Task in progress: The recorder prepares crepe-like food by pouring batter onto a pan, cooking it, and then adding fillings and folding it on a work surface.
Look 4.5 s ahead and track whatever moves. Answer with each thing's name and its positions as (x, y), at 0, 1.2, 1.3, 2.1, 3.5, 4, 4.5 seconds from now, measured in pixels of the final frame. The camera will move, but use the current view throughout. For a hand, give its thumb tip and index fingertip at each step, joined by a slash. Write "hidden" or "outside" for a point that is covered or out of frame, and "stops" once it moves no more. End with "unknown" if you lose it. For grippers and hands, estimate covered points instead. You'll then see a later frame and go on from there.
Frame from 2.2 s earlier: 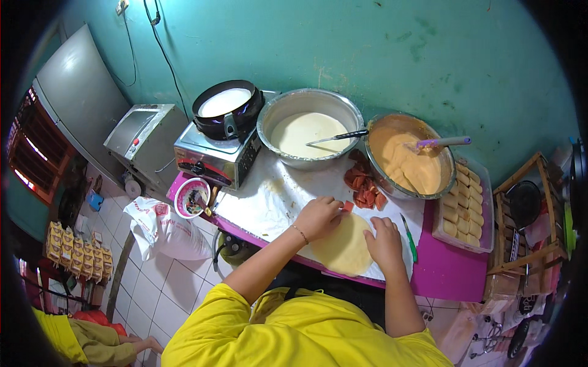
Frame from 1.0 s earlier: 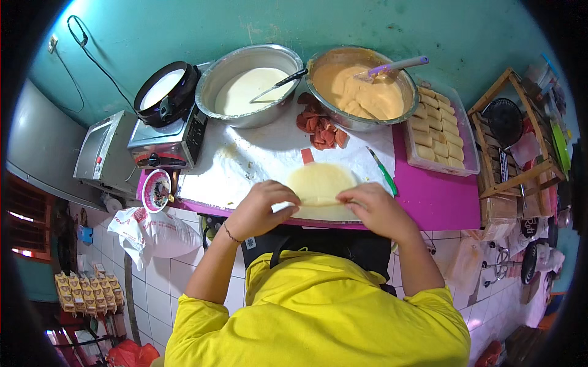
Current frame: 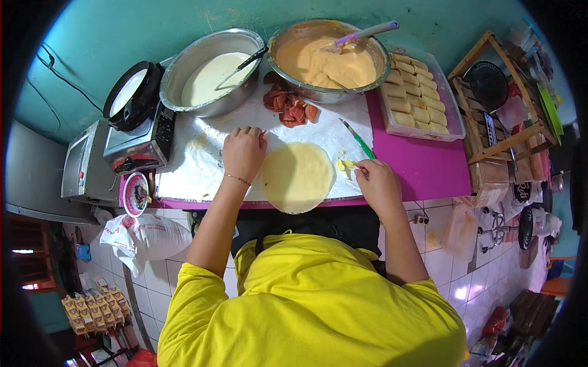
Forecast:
red meat slice: (264, 134) (241, 163) (241, 163) (246, 166) (249, 162) (259, 162) (297, 180)
boiled egg wedge: (347, 165) (298, 190) (298, 191) (299, 194) (299, 194) (299, 194) hidden
long metal spoon: (339, 84) (339, 84) (339, 84) (338, 81) (346, 82) (330, 145) (328, 172)
left hand: (261, 138)/(256, 136) (237, 166)/(238, 159) (237, 166)/(238, 159) (241, 170)/(243, 163) (244, 167)/(243, 161) (253, 163)/(255, 159) (290, 188)/(294, 180)
right hand: (359, 173)/(360, 166) (302, 193)/(302, 182) (301, 194)/(300, 184) (345, 84)/(346, 75) (383, 76)/(372, 79) (378, 127)/(366, 132) (353, 158)/(345, 161)

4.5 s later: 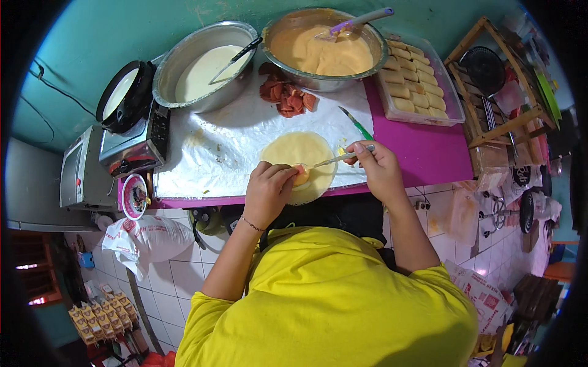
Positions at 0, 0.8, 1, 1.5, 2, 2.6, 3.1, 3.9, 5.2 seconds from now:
long metal spoon: (331, 161) (346, 75) (336, 72) stops
left hand: (293, 179)/(296, 171) (291, 201)/(295, 174) (278, 211)/(282, 195) (288, 218)/(290, 206) (278, 207)/(276, 194) (278, 185)/(274, 180) (295, 192)/(295, 171) (290, 170)/(278, 140) (292, 187)/(288, 174)
right hand: (356, 146)/(348, 149) (357, 84)/(357, 73) (331, 150)/(324, 139) (315, 184)/(300, 174) (319, 209)/(326, 175) (330, 177)/(337, 172) (306, 177)/(308, 173) (314, 157)/(309, 144) (309, 171)/(313, 166)

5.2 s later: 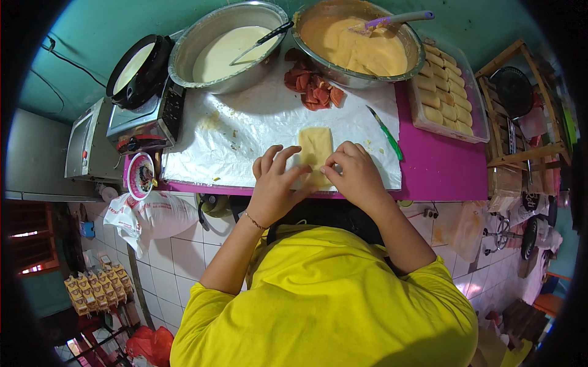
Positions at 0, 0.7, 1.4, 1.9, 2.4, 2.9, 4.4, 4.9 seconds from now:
thin yellow crepe: (316, 156) (315, 145) (317, 139) (315, 130) (333, 136) (449, 75) hidden hidden
left hand: (307, 184)/(305, 170) (308, 168)/(306, 149) (308, 154)/(306, 136) (306, 130)/(301, 118) (299, 150)/(295, 133) (289, 174)/(285, 158) (304, 175)/(296, 160) (207, 105)/(206, 93)
right hand: (326, 170)/(331, 164) (322, 165)/(317, 144) (324, 156)/(318, 130) (325, 131)/(323, 120) (327, 152)/(327, 134) (440, 83)/(442, 67) (412, 82)/(416, 73) (431, 139)/(438, 116)

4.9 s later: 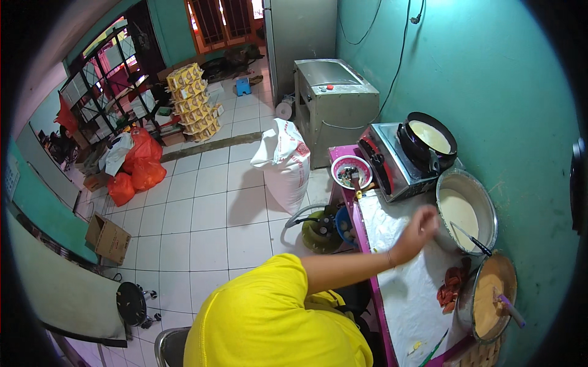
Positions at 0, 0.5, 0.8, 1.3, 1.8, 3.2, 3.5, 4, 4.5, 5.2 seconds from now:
thin yellow crepe: (429, 137) (429, 137) (442, 140) (448, 214) (444, 264) (448, 293) (446, 292) (424, 301) (408, 301) (408, 301)
black frying pan: (429, 137) (430, 134) (444, 137) (451, 214) (449, 266) (435, 298) (433, 296) (420, 283) (414, 215) (400, 189)
left hand: (434, 229)/(437, 221) (442, 151)/(444, 159) (427, 185)/(427, 192) (390, 271)/(400, 265) (370, 306)/(381, 301) (356, 322)/(368, 312) (354, 321)/(367, 310) (344, 304)/(355, 291) (343, 273)/(354, 258) (346, 257)/(355, 247)
right hand: outside outside outside/(428, 362) (420, 340)/(426, 332) (438, 330)/(438, 328) (432, 283)/(435, 286) (432, 285)/(436, 286) (413, 325)/(412, 323) (455, 300)/(455, 296) (487, 251)/(491, 250)

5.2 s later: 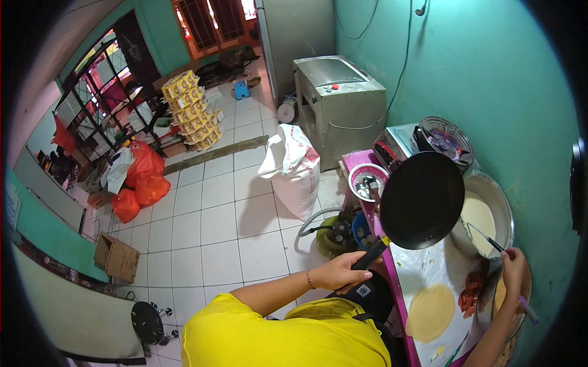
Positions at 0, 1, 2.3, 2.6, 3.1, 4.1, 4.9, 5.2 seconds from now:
black frying pan: (422, 200) (417, 188) (441, 217) (453, 230) (450, 254) (434, 207) (462, 237) (390, 174)
metal ladle with black handle: (488, 239) (497, 233) (512, 228) (528, 257) (528, 296) (502, 333) (513, 315) (518, 266)
left hand: (370, 274)/(379, 262) (378, 267)/(387, 256) (397, 281)/(402, 276) (416, 280)/(421, 283) (378, 300)/(380, 291) (363, 306)/(381, 287) (392, 297)/(401, 287) (390, 248)/(394, 240)
right hand: (504, 253)/(507, 251) (507, 249)/(508, 243) (518, 261)/(518, 254) (507, 302)/(516, 290) (491, 334)/(504, 325) outside/(478, 363) (496, 342)/(505, 332) (521, 299)/(520, 291)

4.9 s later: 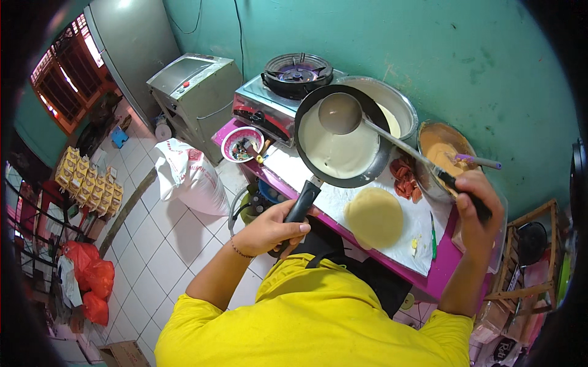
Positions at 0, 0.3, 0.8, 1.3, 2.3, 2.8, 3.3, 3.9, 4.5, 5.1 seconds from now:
thin yellow crepe: (375, 218) (375, 218) (375, 218) (375, 218) (375, 218) (375, 218) (372, 226) (403, 205) (385, 218) (380, 215)
black frying pan: (343, 136) (245, 127) (280, 81) (298, 68) (295, 64) stops
metal ladle with black handle: (415, 155) (412, 120) (374, 122) stops
left hand: (308, 226)/(316, 213) (279, 187)/(282, 178) (294, 122)/(296, 122) (315, 84)/(322, 91) (313, 87)/(318, 92) (376, 179)/(376, 171) (369, 214)/(371, 209) (385, 200)/(384, 196) (371, 242)/(381, 231) (379, 237)/(394, 210)
right hand: (453, 202)/(457, 187) (457, 152)/(451, 147) (423, 157)/(413, 154) (410, 209)/(406, 206) (394, 212)/(405, 203) (400, 212)/(403, 208) (398, 234)/(400, 221) (424, 215)/(428, 202) (395, 240)/(396, 229) (391, 229)/(396, 226)

